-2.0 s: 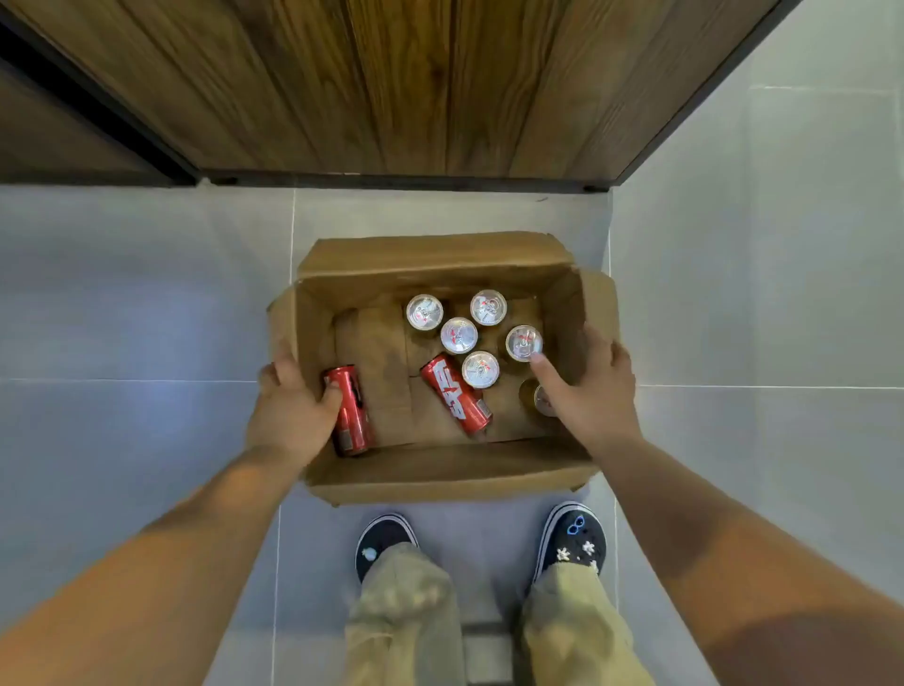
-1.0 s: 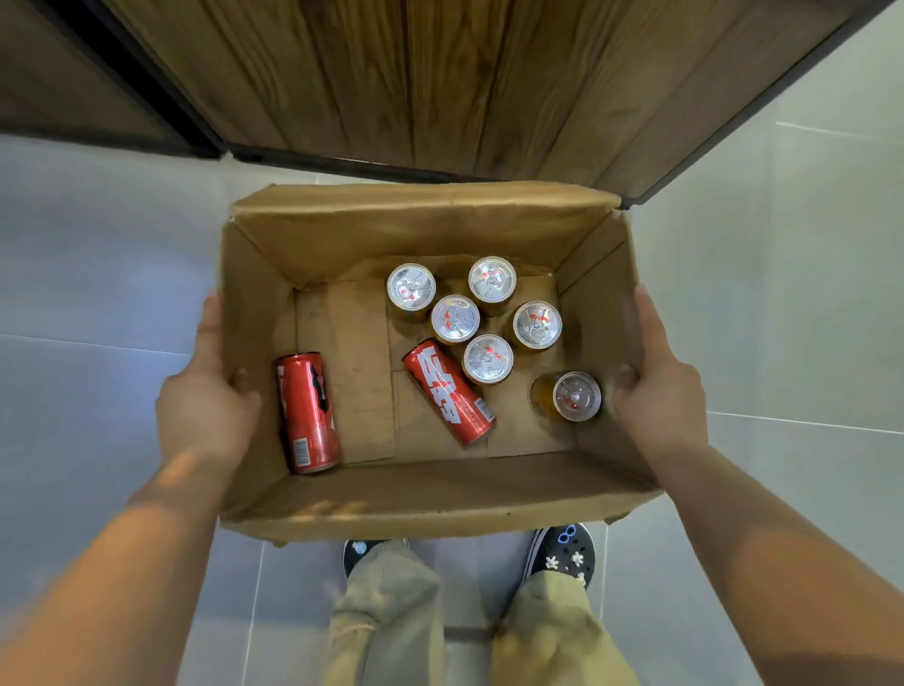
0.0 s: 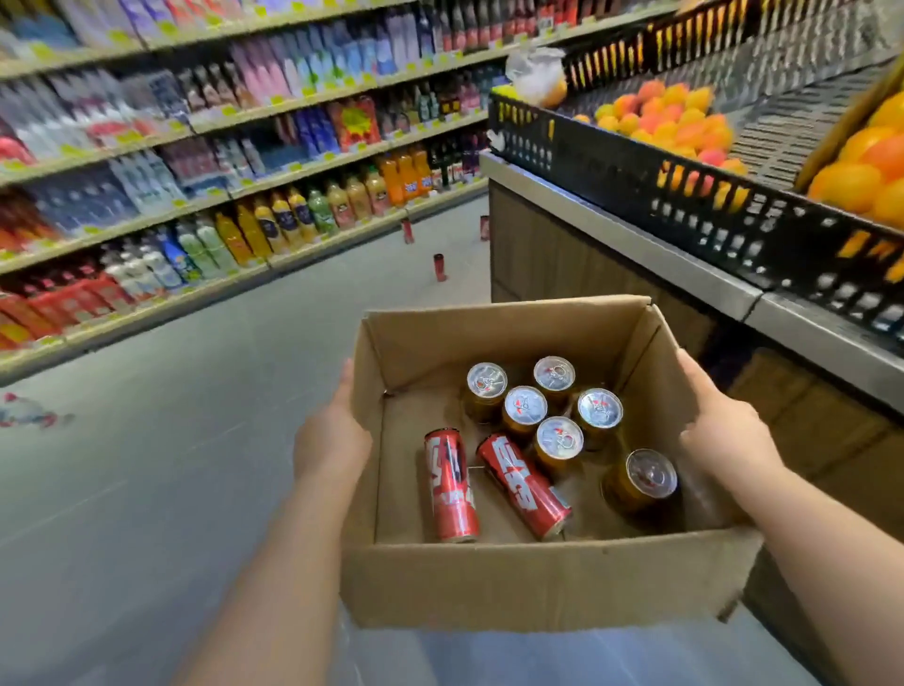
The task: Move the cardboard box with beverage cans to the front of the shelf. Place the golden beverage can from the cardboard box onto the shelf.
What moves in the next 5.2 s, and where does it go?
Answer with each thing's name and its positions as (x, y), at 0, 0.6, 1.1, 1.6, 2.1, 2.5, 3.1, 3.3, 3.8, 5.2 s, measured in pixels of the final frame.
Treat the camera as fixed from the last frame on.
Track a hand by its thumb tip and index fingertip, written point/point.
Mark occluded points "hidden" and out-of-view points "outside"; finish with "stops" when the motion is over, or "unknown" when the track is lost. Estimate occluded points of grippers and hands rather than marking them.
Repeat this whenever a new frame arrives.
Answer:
open cardboard box: (534, 464) (317, 330) (232, 237) (158, 193) (128, 165) (88, 159) (99, 190) (115, 213) (160, 280) (182, 312)
golden beverage can: (641, 480) (385, 290) (289, 197) (199, 158) (163, 136) (120, 137) (124, 173) (139, 196) (178, 267) (219, 315)
golden beverage can: (557, 446) (333, 301) (252, 217) (172, 175) (144, 152) (103, 149) (109, 182) (125, 203) (166, 273) (204, 318)
golden beverage can: (596, 416) (352, 269) (260, 186) (181, 151) (153, 135) (117, 138) (125, 176) (139, 199) (179, 269) (217, 313)
golden beverage can: (524, 412) (309, 295) (232, 218) (162, 179) (135, 159) (97, 156) (110, 192) (126, 214) (169, 281) (196, 319)
golden beverage can: (554, 380) (319, 262) (229, 183) (156, 145) (125, 127) (87, 126) (106, 169) (123, 194) (168, 265) (188, 294)
golden beverage can: (484, 389) (275, 291) (199, 218) (131, 177) (108, 158) (70, 154) (89, 189) (108, 213) (154, 280) (178, 313)
left hand: (343, 426)/(345, 354) (146, 350)/(120, 290) (88, 254)/(56, 214) (32, 202)/(6, 158) (25, 175)/outside outside (30, 200)/(16, 178) (55, 223)/(44, 205) (112, 293)/(105, 278) (202, 322)/(202, 314)
right hand: (695, 428)/(683, 342) (417, 263)/(398, 214) (322, 187)/(299, 147) (235, 152)/(216, 115) (195, 132)/(175, 102) (155, 134)/(138, 105) (159, 176)/(147, 154) (172, 202)/(163, 181) (203, 269)/(200, 254) (213, 320)/(224, 309)

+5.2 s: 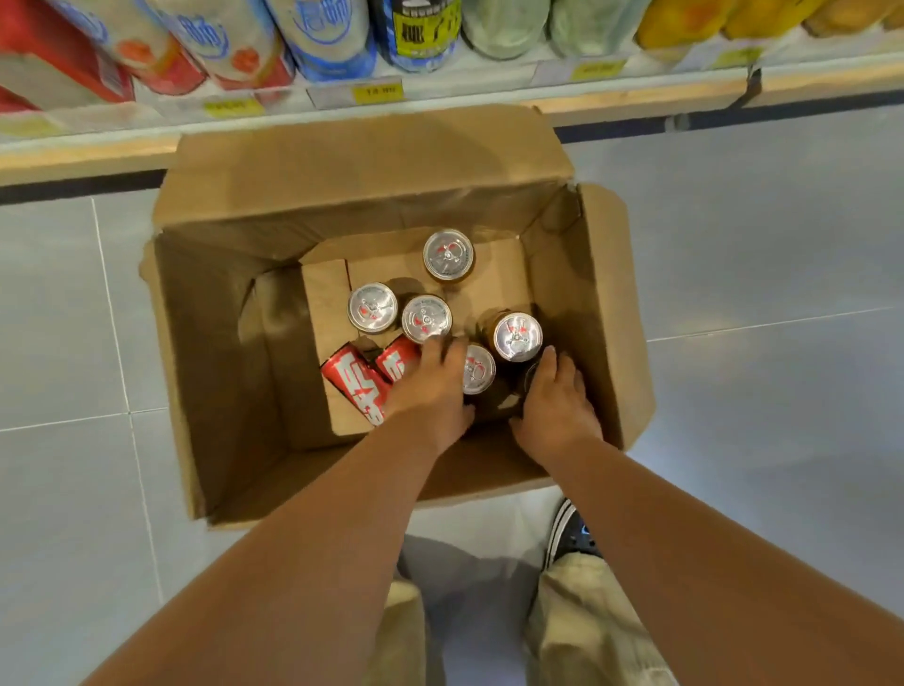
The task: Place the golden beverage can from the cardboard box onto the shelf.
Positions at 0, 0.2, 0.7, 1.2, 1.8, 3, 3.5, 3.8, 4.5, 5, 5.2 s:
golden beverage can: (534, 379) (538, 377) (552, 369) hidden hidden hidden hidden hidden hidden hidden hidden
golden beverage can: (475, 369) (482, 371) (499, 362) hidden hidden hidden hidden hidden hidden hidden hidden
left hand: (470, 405)/(465, 329) (471, 396)/(482, 334) (497, 391)/(502, 303) unknown
right hand: (515, 409)/(553, 341) (529, 380)/(542, 350) (546, 402)/(566, 330) unknown

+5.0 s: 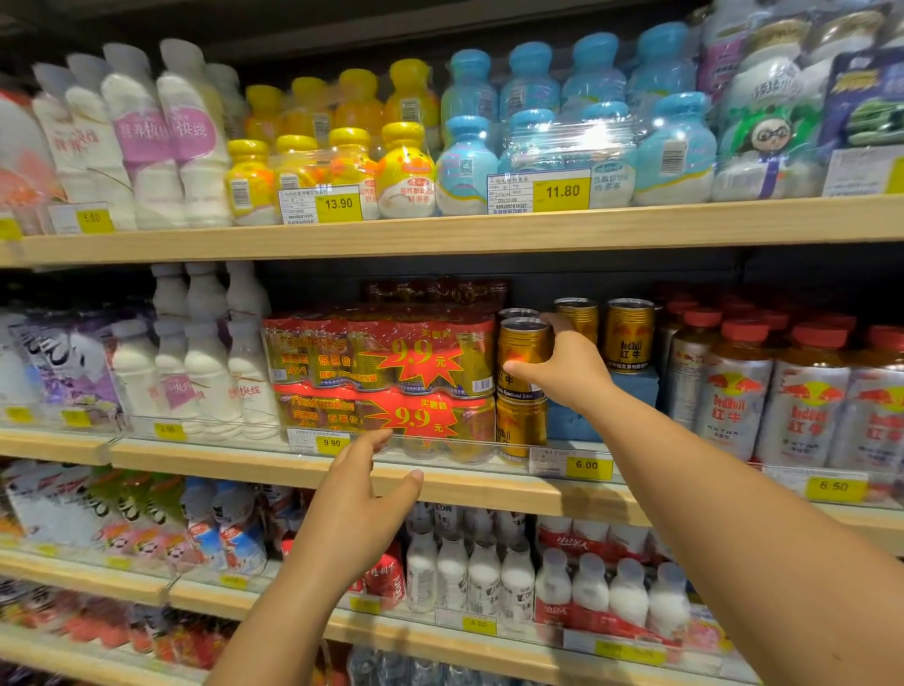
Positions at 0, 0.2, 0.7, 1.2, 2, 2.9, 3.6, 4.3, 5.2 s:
golden beverage can: outside outside outside outside outside outside outside (676, 601) (601, 390)
golden beverage can: outside outside outside outside outside outside outside (519, 585) (497, 491)
left hand: (422, 463)/(393, 414) (412, 463)/(390, 418) (407, 450)/(404, 443) (424, 603)/(427, 615) outside outside outside (554, 594)/(521, 507) (531, 489)/(500, 422)
right hand: (504, 359)/(537, 314) (502, 361)/(538, 318) (504, 376)/(500, 371) (534, 592)/(532, 594) outside outside outside (653, 592)/(674, 519) (584, 379)/(607, 361)

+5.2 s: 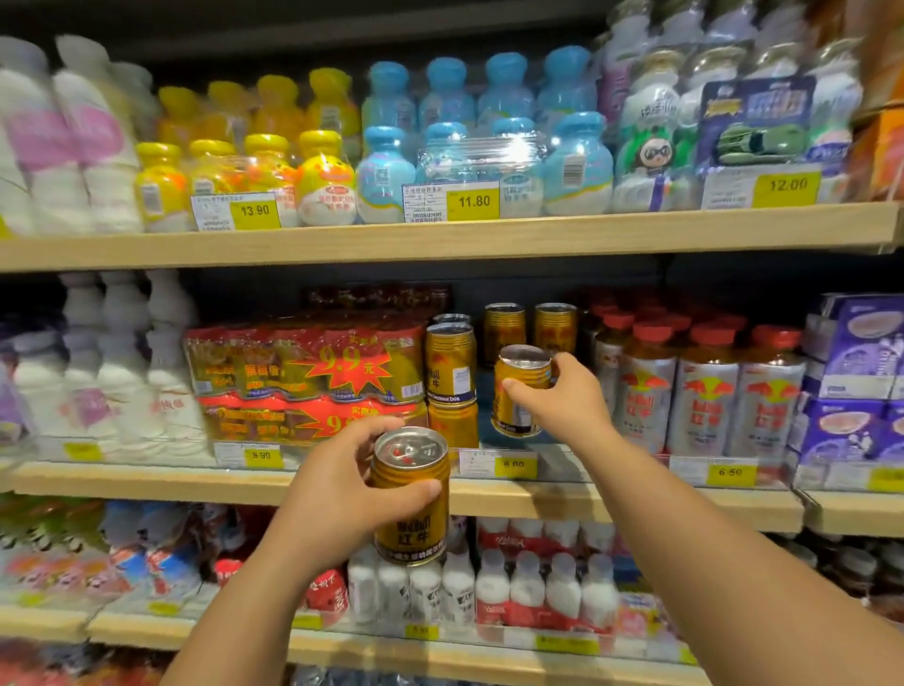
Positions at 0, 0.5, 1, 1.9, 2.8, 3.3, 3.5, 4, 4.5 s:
golden beverage can: (521, 390) (503, 417) (503, 425) stops
golden beverage can: (410, 494) (392, 487) (405, 475) (504, 363) stops
left hand: (439, 490)/(414, 426) (423, 480)/(393, 419) (432, 466)/(406, 407) (412, 466)/(402, 435) (379, 596)/(385, 607) outside outside outside outside
right hand: (504, 380)/(528, 363) (487, 415)/(513, 408) (388, 511)/(418, 398) (487, 368)/(519, 323) (479, 601)/(476, 601) outside outside outside outside

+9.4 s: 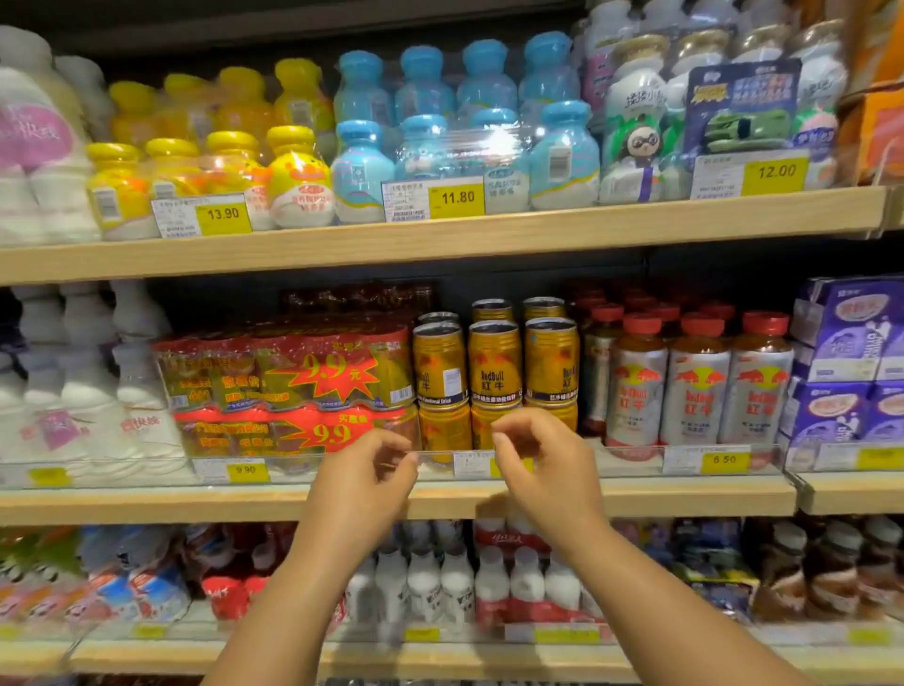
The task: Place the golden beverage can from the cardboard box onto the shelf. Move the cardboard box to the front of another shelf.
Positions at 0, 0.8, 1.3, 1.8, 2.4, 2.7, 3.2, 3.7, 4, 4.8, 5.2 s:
left hand: (415, 451)/(416, 447) outside outside outside outside outside outside outside outside outside outside
right hand: (497, 435)/(488, 430) outside outside outside outside outside unknown

